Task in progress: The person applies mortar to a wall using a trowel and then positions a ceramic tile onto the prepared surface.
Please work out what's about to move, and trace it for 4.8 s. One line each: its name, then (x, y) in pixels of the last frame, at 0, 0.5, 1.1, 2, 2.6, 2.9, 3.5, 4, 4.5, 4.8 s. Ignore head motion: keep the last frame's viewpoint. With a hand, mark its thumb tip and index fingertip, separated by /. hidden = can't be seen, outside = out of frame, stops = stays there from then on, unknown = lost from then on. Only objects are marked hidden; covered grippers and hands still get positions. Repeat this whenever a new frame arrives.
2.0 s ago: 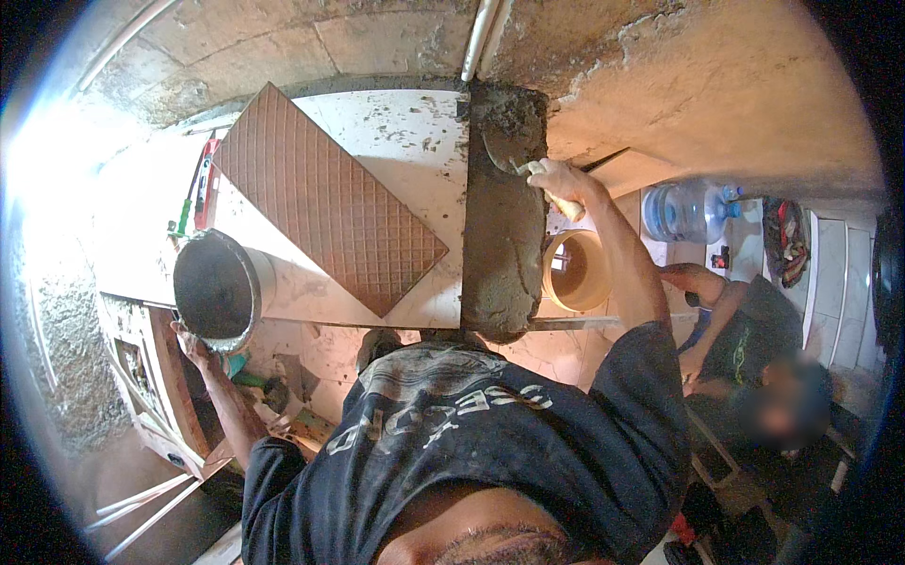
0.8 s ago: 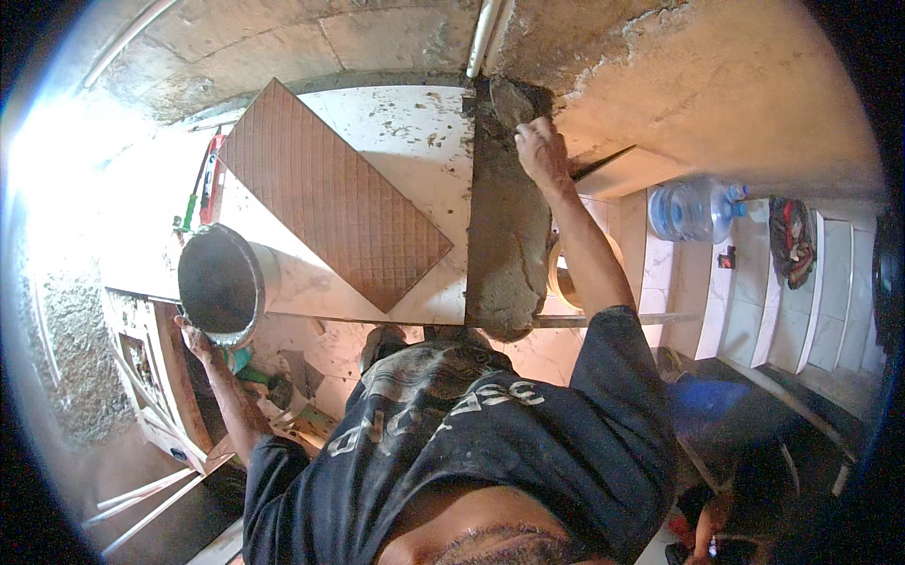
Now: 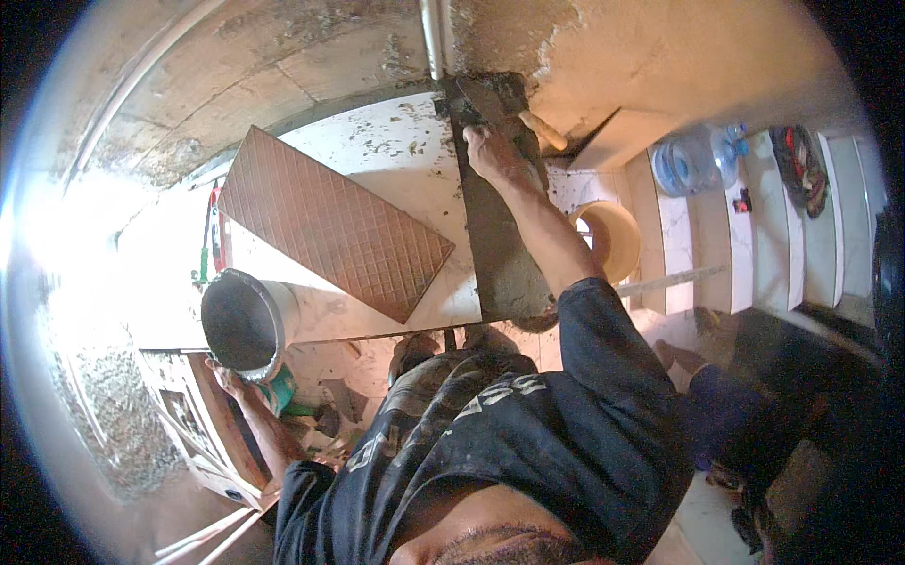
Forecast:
trowel with wooden handle: (520, 113) (520, 113) (518, 117) (519, 105) (528, 157) (524, 104) (538, 99) (546, 94) (508, 114) (498, 145)
right hand: (474, 140)/(474, 132) (568, 330)/(561, 340) (521, 125)/(527, 106) (535, 112)/(542, 100) (551, 164)/(559, 154) (538, 112)/(553, 108) (558, 110)/(566, 105) (561, 105)/(573, 100) (519, 123)/(528, 124) (514, 152)/(519, 150)

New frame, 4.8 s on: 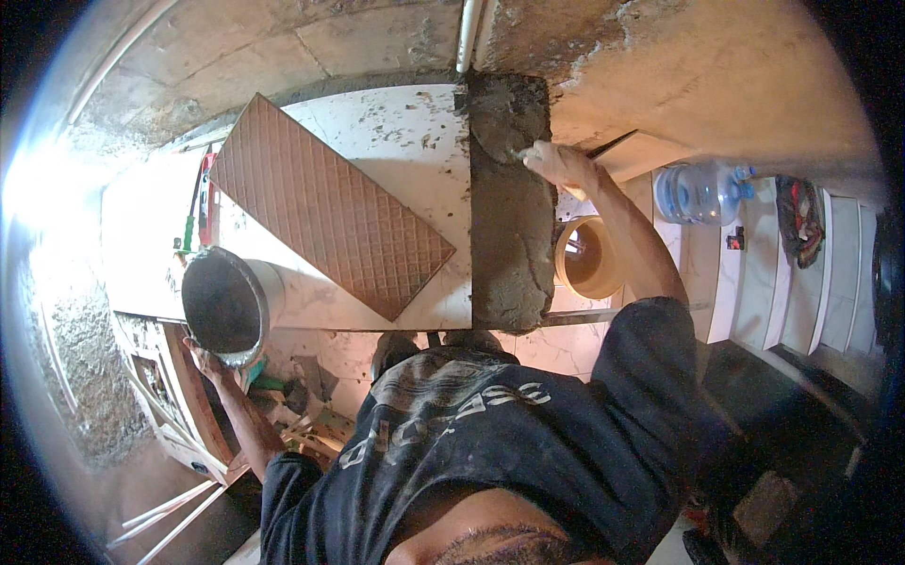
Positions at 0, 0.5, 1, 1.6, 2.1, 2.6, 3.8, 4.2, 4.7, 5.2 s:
trowel with wooden handle: (513, 151) (549, 130) (546, 187) (537, 156) (543, 186) (545, 146) (578, 162) (564, 217) (562, 178) (560, 173)
right hand: (530, 163)/(534, 160) (563, 148)/(572, 134) (568, 205)/(569, 189) (555, 170)/(553, 161) (563, 212)/(563, 195) (561, 158)/(566, 156) (592, 176)/(586, 188) (584, 227)/(582, 235) (590, 198)/(599, 194) (586, 188)/(594, 175)

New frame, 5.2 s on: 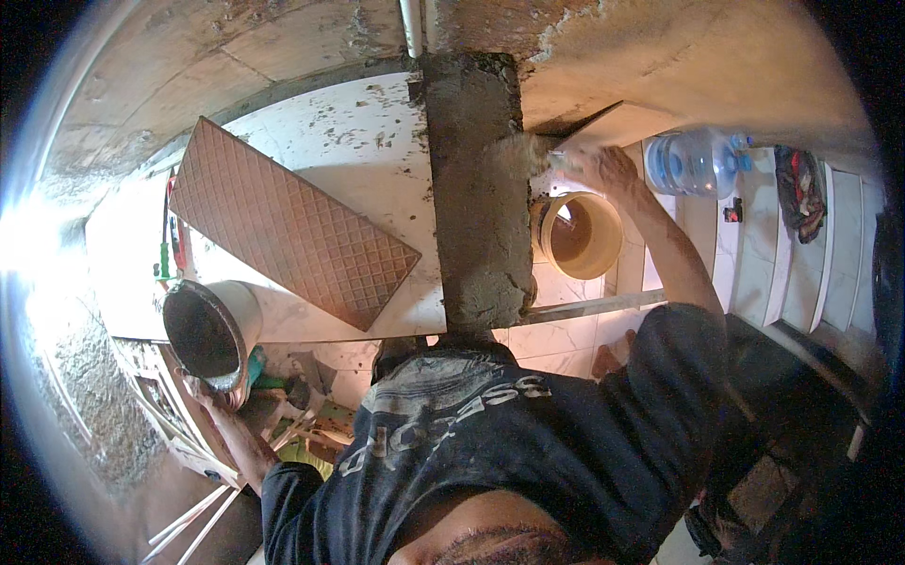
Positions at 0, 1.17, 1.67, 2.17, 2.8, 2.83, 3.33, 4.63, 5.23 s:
trowel with wooden handle: (534, 158) (445, 243) (189, 315) (231, 343) (265, 292) (267, 292) (275, 323) (477, 130) (505, 115)
mortar bucket: (209, 332) (217, 318) (210, 331) (204, 325) (198, 336) (197, 336) (198, 335) (244, 305) (204, 316)
left hand: (190, 373)/(184, 366) (185, 357)/(191, 342) (191, 353)/(183, 337) (182, 340)/(179, 323) (184, 345)/(177, 326) (184, 347)/(178, 328) (185, 344)/(179, 324) (198, 347)/(204, 325) (185, 370)/(182, 350)
right hand: (564, 174)/(573, 157) (467, 298)/(474, 280) (207, 323)/(199, 316) (254, 363)/(250, 347) (290, 300)/(276, 288) (292, 303)/(278, 290) (285, 331)/(281, 321) (477, 157)/(487, 162) (498, 151)/(511, 142)

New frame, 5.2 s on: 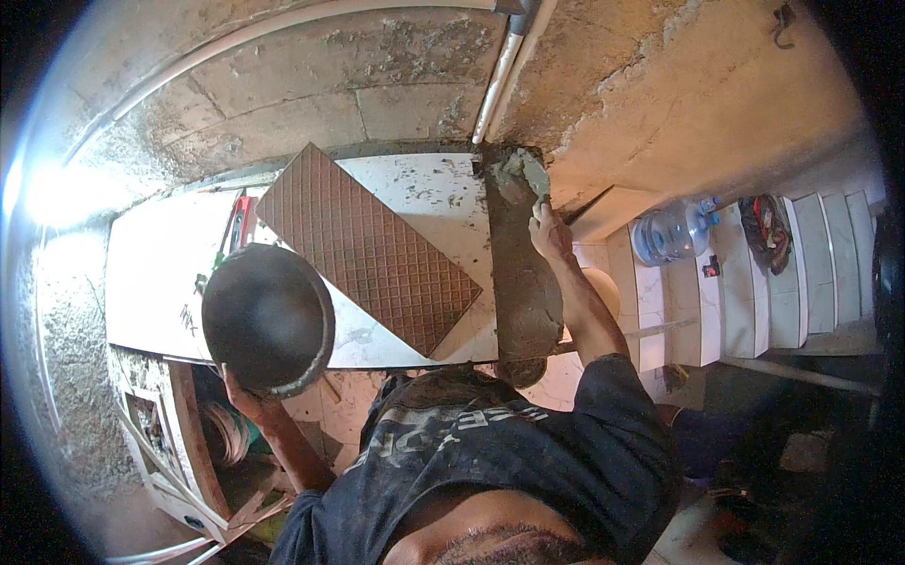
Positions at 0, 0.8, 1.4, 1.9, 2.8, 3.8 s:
trowel with wooden handle: (539, 191) (524, 191) (525, 197) (534, 229) (534, 244) (535, 266)
right hand: (534, 217)/(542, 211) (535, 193)/(527, 200) (538, 202)/(532, 211) (538, 235)/(543, 241) (550, 244)/(547, 252) (547, 273)/(539, 282)

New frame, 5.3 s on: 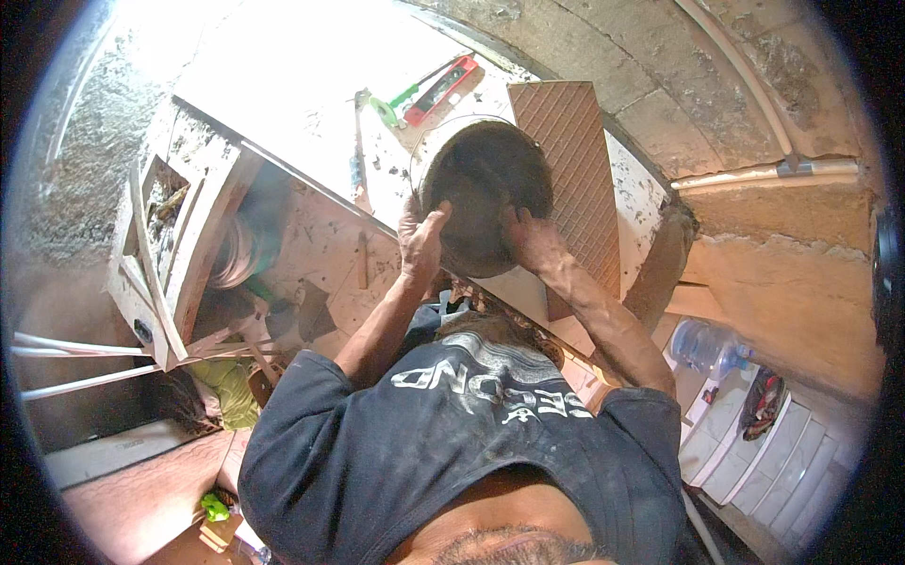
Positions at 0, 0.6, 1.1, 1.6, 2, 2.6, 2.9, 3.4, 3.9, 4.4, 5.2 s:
trowel with wooden handle: (505, 202) (495, 231) (510, 246) (592, 274) (667, 301) (662, 317) (664, 319) (652, 323) (631, 347) (642, 316) (641, 331)
mortar bucket: (484, 195) (487, 196) (490, 196) (437, 179) (429, 177) (417, 172) (417, 173) (414, 171) (408, 171) (403, 169) (392, 165)
left hand: (444, 208)/(434, 183) (448, 205)/(439, 180) (436, 189)/(434, 170) (372, 189)/(384, 175) (366, 184)/(379, 167) (364, 191)/(368, 171) (362, 191)/(368, 169) (364, 194)/(364, 170) (358, 192)/(359, 171) (350, 185)/(353, 166) (358, 198)/(356, 180)
right hand: (517, 232)/(513, 209) (500, 255)/(497, 244) (529, 263)/(520, 261) (612, 319)/(596, 304) (644, 325)/(655, 320) (638, 338)/(652, 330) (655, 333)/(657, 330) (656, 333)/(648, 338) (635, 356)/(624, 359) (656, 330)/(647, 327) (657, 339)/(651, 334)

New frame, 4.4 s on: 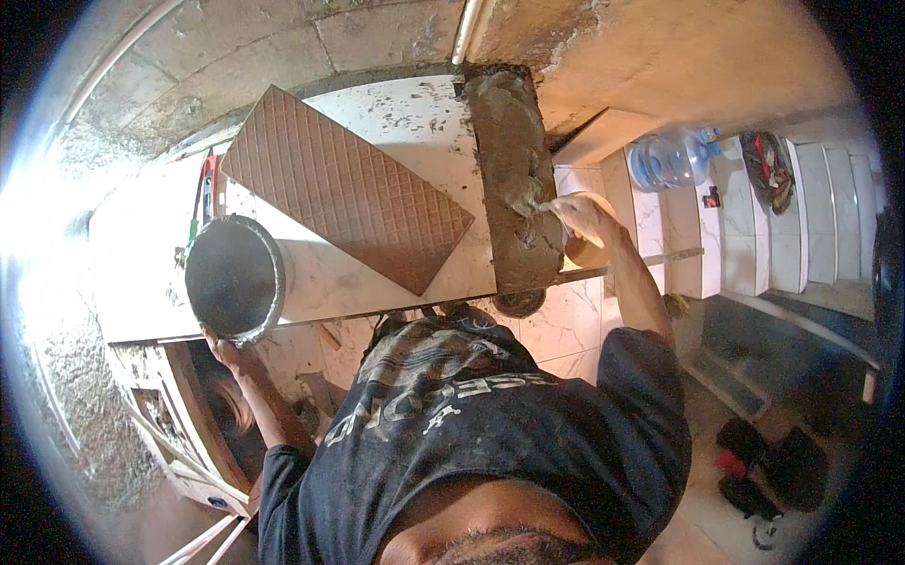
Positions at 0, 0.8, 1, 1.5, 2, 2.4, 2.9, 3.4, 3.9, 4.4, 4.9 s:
trowel with wooden handle: (534, 205) (541, 221) (543, 231) (552, 207) (554, 187) (539, 117) (531, 110) (498, 107) (522, 132) (503, 106) (511, 115)
left hand: (211, 326)/(206, 310) (224, 328)/(213, 318) (215, 331)/(208, 320) (210, 333)/(202, 321) (209, 336)/(202, 323) (212, 339)/(204, 326) (213, 342)/(208, 334) (224, 334)/(216, 328) (218, 334)/(207, 320) stops
right hand: (559, 207)/(552, 208) (566, 216)/(560, 214) (574, 228)/(567, 222) (581, 203)/(581, 212) (578, 192)/(573, 184) (561, 120)/(559, 117) (547, 110)/(542, 123) (505, 105)/(505, 121) (526, 140)/(531, 142) (515, 106)/(523, 118) (519, 119)/(524, 125)

